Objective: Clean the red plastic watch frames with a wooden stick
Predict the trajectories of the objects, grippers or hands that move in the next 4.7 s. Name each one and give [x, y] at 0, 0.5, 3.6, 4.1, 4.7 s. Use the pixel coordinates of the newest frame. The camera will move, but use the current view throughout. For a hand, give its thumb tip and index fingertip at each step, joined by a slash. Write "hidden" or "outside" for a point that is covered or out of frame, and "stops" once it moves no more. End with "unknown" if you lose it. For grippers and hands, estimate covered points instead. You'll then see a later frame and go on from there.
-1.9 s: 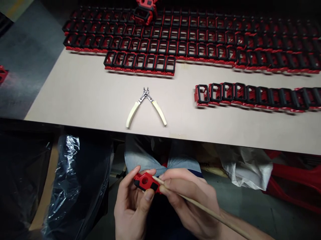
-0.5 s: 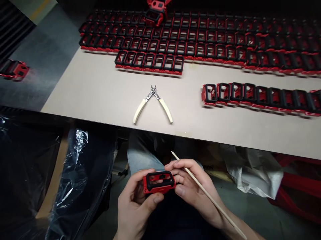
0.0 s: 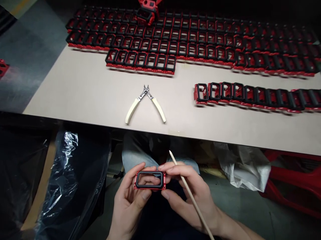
wooden stick: [192, 196] [201, 196] outside [313, 81] [227, 193]
red and black watch frame: [150, 180] [155, 185] hidden hidden outside
red and black watch frame: hidden hidden outside [320, 68] [179, 169]
left hand: [151, 184]/[144, 166] [144, 189]/[144, 175] unknown
right hand: [163, 192]/[166, 175] [166, 189]/[169, 176] outside [303, 69]/[312, 65] [193, 182]/[201, 184]

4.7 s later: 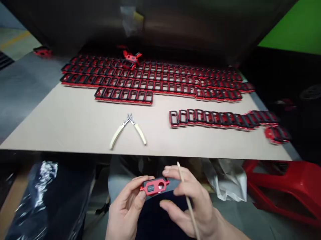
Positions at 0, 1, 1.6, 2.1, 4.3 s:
wooden stick: [189, 201] [176, 213] [173, 211] [171, 223] [296, 170]
red and black watch frame: [154, 187] [147, 206] [143, 197] [141, 203] [270, 142]
left hand: [146, 187]/[148, 179] [134, 211]/[135, 202] [133, 202]/[129, 184] [132, 205]/[126, 195] unknown
right hand: [166, 197]/[168, 197] [156, 200]/[157, 205] [153, 201]/[156, 200] [161, 208]/[152, 225] [288, 152]/[284, 149]

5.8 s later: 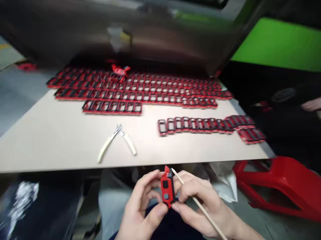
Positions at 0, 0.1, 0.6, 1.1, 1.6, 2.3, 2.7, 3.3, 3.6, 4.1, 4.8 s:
wooden stick: [199, 204] [176, 216] outside [143, 239] [165, 230] [166, 238] outside outside outside outside outside
red and black watch frame: [167, 187] [150, 194] [126, 233] [114, 225] [113, 228] [116, 229] [118, 227] [118, 226] [118, 225] [118, 226] [118, 229]
left hand: [162, 204]/[158, 180] [153, 204]/[152, 189] [122, 235]/[118, 222] [110, 225]/[108, 201] [110, 225]/[109, 204] [118, 230]/[108, 206] [119, 228]/[109, 204] [119, 225]/[113, 205] [117, 223]/[114, 204] [118, 226]/[113, 206] [117, 229]/[113, 208]
right hand: [176, 203]/[182, 209] [161, 211]/[162, 220] [142, 236]/outside [140, 234]/[123, 222] [131, 238]/[122, 235] outside outside/[122, 239] [131, 238]/[122, 237] outside [131, 239]/[121, 239] [132, 233]/[123, 233]

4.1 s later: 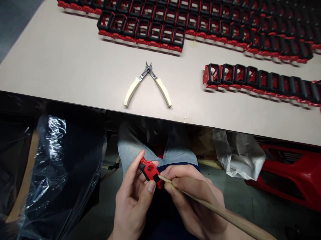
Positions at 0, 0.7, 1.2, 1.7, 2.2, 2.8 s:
wooden stick: [218, 209] [204, 205] [200, 191] [195, 195] [210, 190] [202, 191]
red and black watch frame: [151, 172] [149, 174] [144, 171] [159, 172] [157, 174] [146, 179]
left hand: [154, 173]/[143, 153] [152, 174]/[142, 155] [147, 169]/[135, 157] [150, 172]/[145, 165] [158, 181]/[148, 164] [152, 182]/[145, 167]
right hand: [169, 188]/[167, 189] [171, 183]/[167, 183] [177, 171]/[173, 166] [171, 177]/[173, 182] [170, 174]/[179, 166] [165, 185]/[172, 168]

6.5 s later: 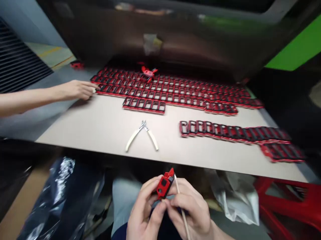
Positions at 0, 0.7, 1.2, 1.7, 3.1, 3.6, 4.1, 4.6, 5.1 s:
wooden stick: [182, 208] [168, 219] [150, 199] [136, 182] [157, 198] [151, 205] [154, 204] [158, 201] [153, 212]
red and black watch frame: [165, 185] [138, 206] [124, 194] [107, 193] [125, 199] [130, 203] [129, 198] stops
left hand: [151, 196]/[153, 185] [128, 210]/[129, 205] [112, 196]/[117, 188] [99, 193]/[106, 181] [119, 193]/[120, 185] [127, 202]/[124, 193] [126, 203]/[122, 191] [122, 196]/[117, 186] [123, 203]/[117, 188]
right hand: [171, 204]/[169, 212] [153, 209]/[153, 212] unknown

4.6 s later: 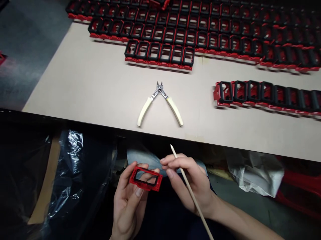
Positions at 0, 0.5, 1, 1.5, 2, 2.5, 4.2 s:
wooden stick: [191, 193] [185, 205] [205, 202] [198, 209] [220, 207] [222, 212] outside
red and black watch frame: [146, 179] [148, 182] [157, 182] [162, 183] [167, 189] [169, 186] outside
left hand: [140, 179]/[132, 164] [143, 186]/[133, 168] [154, 186]/[153, 177] [153, 185]/[156, 178] [164, 196]/[152, 180] [164, 190]/[155, 179] unknown
right hand: [167, 171]/[166, 168] [167, 196]/[163, 195] [170, 182]/[174, 178] [176, 188]/[172, 189] [177, 198]/[182, 177] [180, 196]/[182, 177] outside

